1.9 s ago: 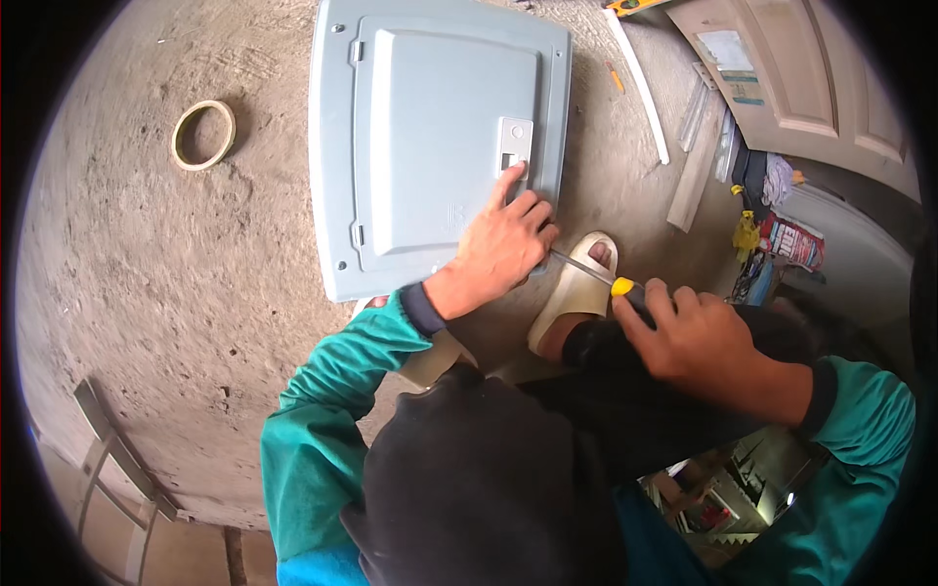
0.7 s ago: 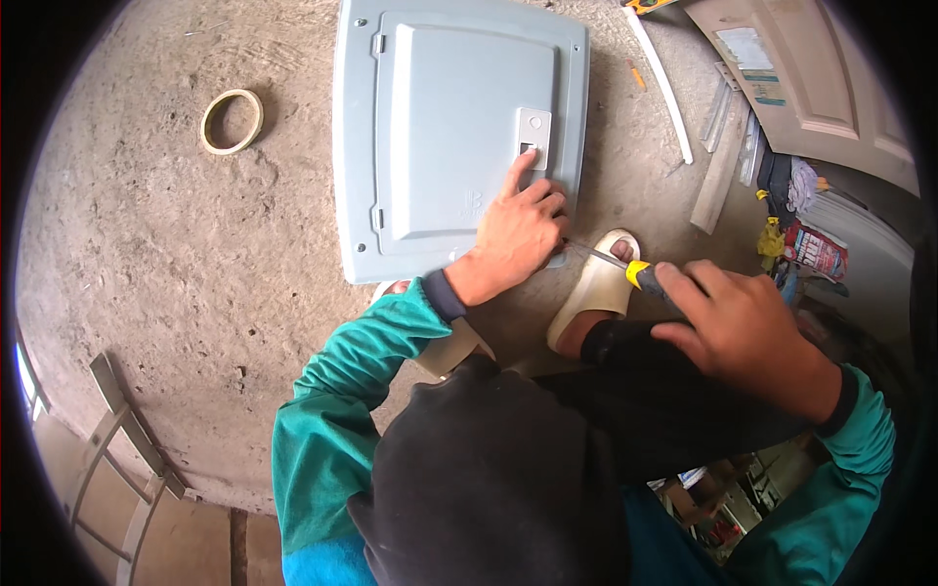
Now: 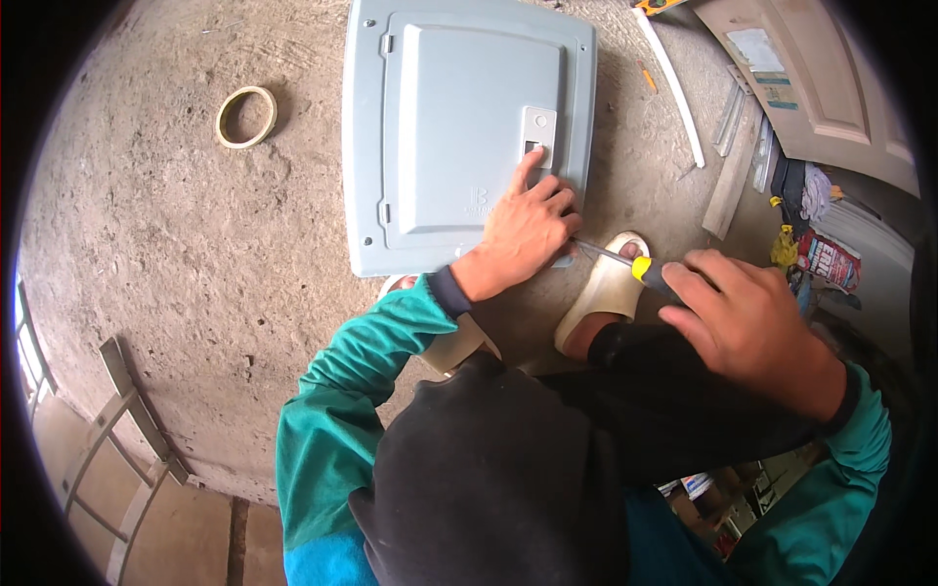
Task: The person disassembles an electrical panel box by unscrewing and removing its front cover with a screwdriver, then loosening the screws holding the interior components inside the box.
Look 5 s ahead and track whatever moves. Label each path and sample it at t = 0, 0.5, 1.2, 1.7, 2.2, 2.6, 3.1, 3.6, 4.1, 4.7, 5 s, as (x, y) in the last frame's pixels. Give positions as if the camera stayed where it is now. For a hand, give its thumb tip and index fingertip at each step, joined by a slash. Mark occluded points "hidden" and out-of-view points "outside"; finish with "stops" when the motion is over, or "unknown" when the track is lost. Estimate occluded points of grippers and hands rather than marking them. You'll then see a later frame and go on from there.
yellow and black screwdriver: (645, 270) (734, 230) (632, 207) (626, 211) (658, 215) (750, 119) outside outside outside outside outside
left hand: (559, 237)/(568, 233) (584, 232)/(596, 220) (597, 103)/(590, 105) (587, 110)/(585, 110) (681, 90)/(681, 91) outside (474, 14)/outside outside outside (463, 2)/outside (548, 42)/(533, 31)
right hand: (679, 316)/(677, 281) (765, 260)/(760, 231) (641, 236)/(650, 212) (636, 240)/(642, 215) (666, 241)/(665, 226) (772, 159)/(768, 125) outside outside outside outside outside

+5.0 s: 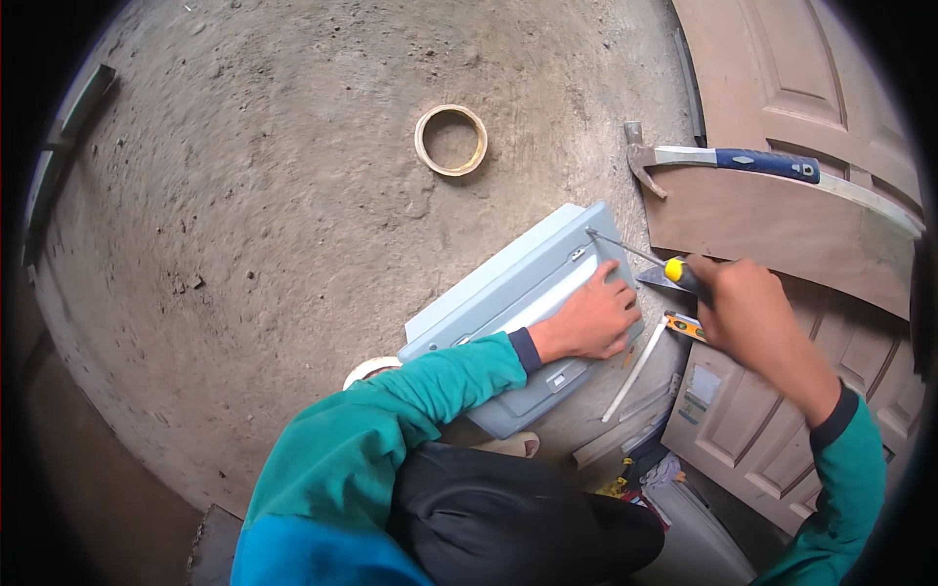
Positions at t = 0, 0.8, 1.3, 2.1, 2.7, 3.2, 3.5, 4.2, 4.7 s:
yellow and black screwdriver: (674, 270) (666, 264) (669, 264) (669, 271) (663, 251) (661, 266) (668, 273) (642, 240) (648, 259)
left hand: (626, 331)/(627, 318) (587, 260)/(556, 228) (589, 262)/(559, 237) (588, 262)/(559, 235) (590, 252)/(603, 208) (579, 238)/(605, 219) (579, 234)/(601, 218) (578, 226)/(601, 210) (597, 231)/(602, 222)
right hand: (692, 317)/(684, 290) (683, 292)/(680, 295) (709, 295)/(681, 249) (684, 284)/(692, 257) (682, 249)/(687, 259) (735, 258)/(705, 249) (692, 252)/(684, 265) (668, 255)/(676, 247) (660, 286)/(678, 273)

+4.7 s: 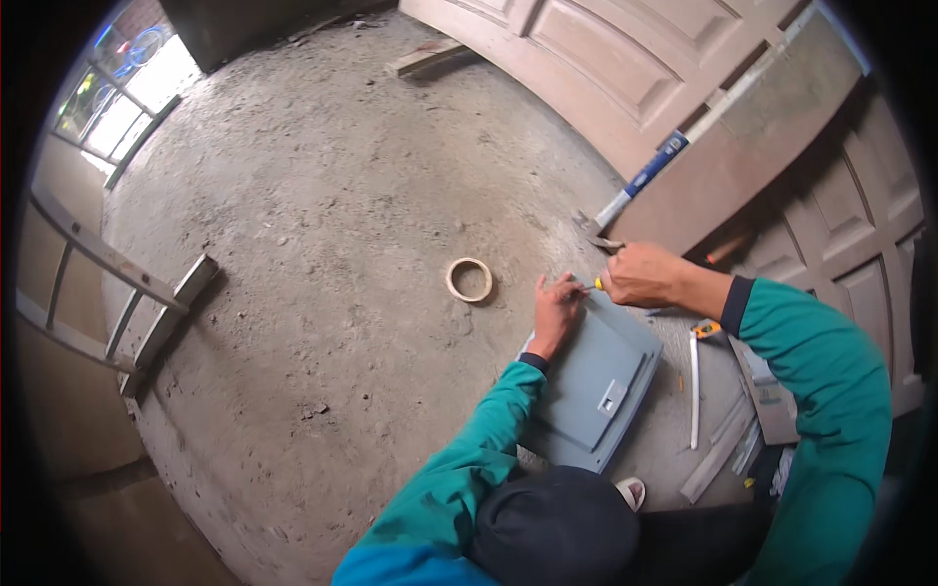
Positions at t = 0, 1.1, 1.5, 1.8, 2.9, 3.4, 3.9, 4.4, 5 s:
left hand: (583, 296)/(582, 288) (571, 290)/(569, 279) (566, 291)/(570, 283) (568, 291)/(568, 284) (561, 283)/(558, 277) (565, 285)/(562, 274) (568, 279)/(564, 262) (563, 284)/(557, 272) (557, 279)/(553, 268)
right hand: (617, 294)/(624, 279) (606, 293)/(609, 264) (589, 267)/(617, 259) (593, 275)/(599, 262) (585, 257)/(593, 256) (584, 259)/(586, 242) (579, 257)/(575, 247) stops

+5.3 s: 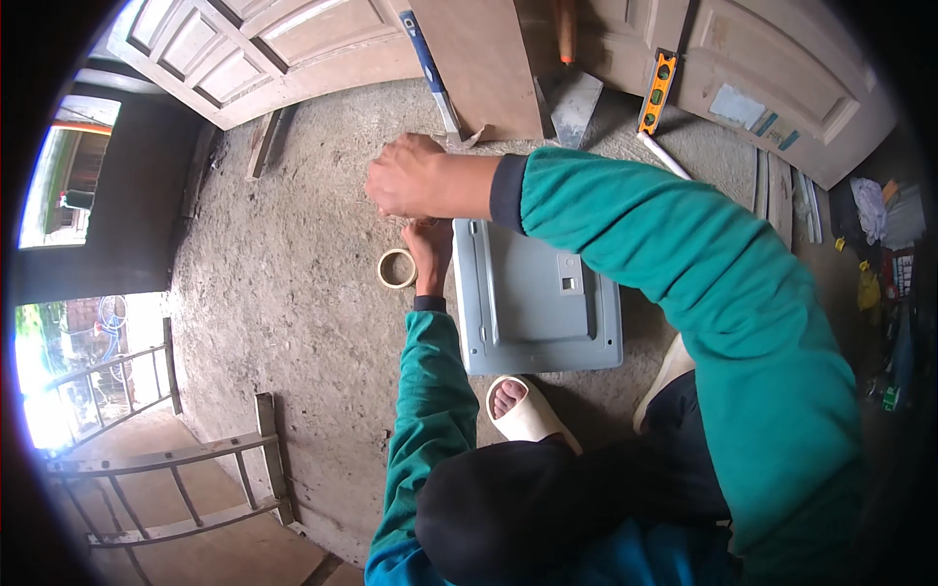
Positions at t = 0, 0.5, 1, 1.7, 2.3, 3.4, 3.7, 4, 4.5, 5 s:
yellow and black screwdriver: hidden hidden hidden hidden (657, 113) (721, 262) (751, 247) (709, 202) (507, 352) (470, 362)
left hand: (445, 210)/(440, 209) (446, 207)/(433, 190) (439, 219)/(419, 203) (455, 223)/(452, 210) (465, 216)/(455, 220) (693, 189)/(687, 181) (644, 186)/(647, 181) (469, 246)/(467, 251) (495, 348)/(512, 339) (486, 347)/(498, 342)
right hand: (406, 207)/(394, 188) (394, 205)/(388, 191) (405, 224)/(395, 217) (409, 198)/(406, 197) (703, 114)/(713, 112) (741, 279)/(724, 269) (773, 270)/(757, 257) (744, 234)/(725, 202) (550, 360)/(518, 344) (503, 370)/(477, 356)

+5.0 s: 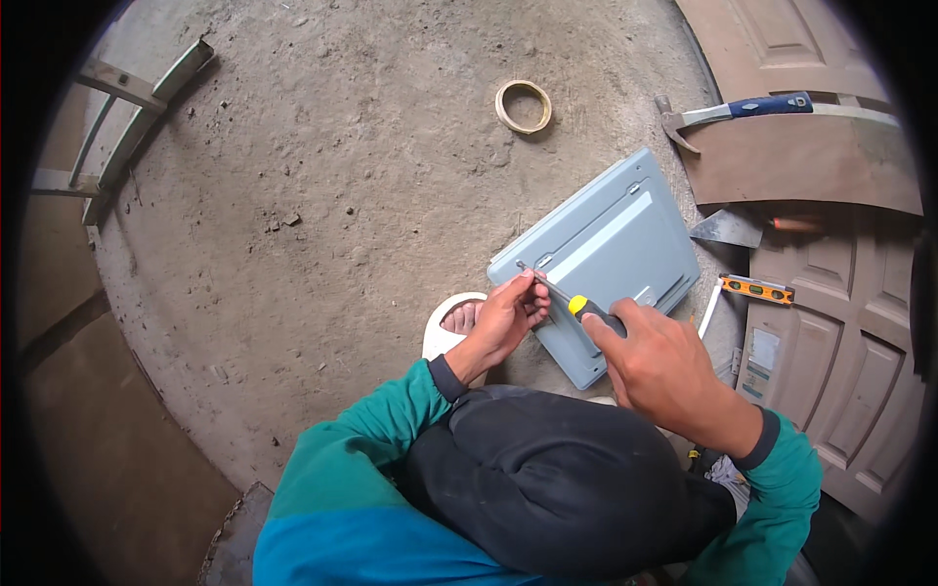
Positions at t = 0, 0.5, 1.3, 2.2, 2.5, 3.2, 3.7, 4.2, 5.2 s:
yellow and black screwdriver: (579, 308) (547, 286) (540, 277) hidden hidden (576, 282) (564, 272) (570, 278) (572, 279)
small metal screw: (520, 264) (518, 265) (513, 262) hidden hidden (540, 250) stops
left hand: (527, 270)/(540, 279) (527, 278)/(497, 259) (544, 275)/(522, 240) (497, 276)/(492, 235) (457, 229)/(449, 195) (560, 263)/(530, 235) (548, 261)/(524, 242) stops
right hand: (610, 355)/(601, 317) (573, 327)/(592, 321) (588, 291)/(592, 314) (537, 297)/(549, 279) (542, 290)/(539, 276) (583, 299)/(591, 295) (601, 295)/(581, 264) (609, 304)/(593, 265) (597, 285)/(591, 261)

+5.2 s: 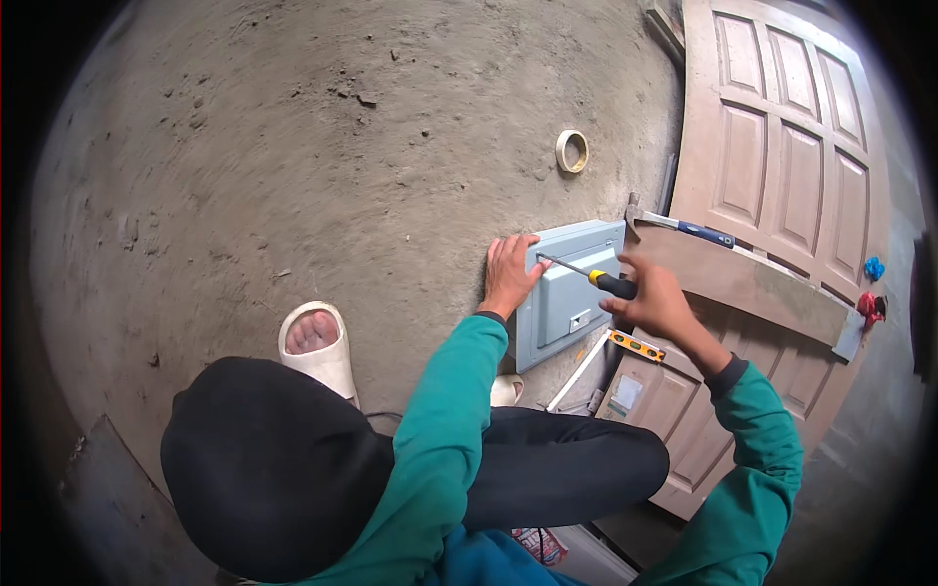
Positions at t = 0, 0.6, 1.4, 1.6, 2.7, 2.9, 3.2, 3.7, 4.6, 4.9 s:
left hand: (545, 262)/(534, 239) (543, 264)/(539, 236) (563, 276)/(581, 262) (551, 273)/(566, 258) (559, 337)/(566, 315) stops
right hand: (617, 286)/(614, 270) (616, 294)/(610, 294) (621, 294)/(628, 285) (620, 307)/(617, 300) (625, 306)/(622, 280) (625, 291)/(631, 268) (622, 304)/(619, 280) (626, 309)/(623, 281) (622, 289)/(614, 285) (621, 279)/(631, 261)

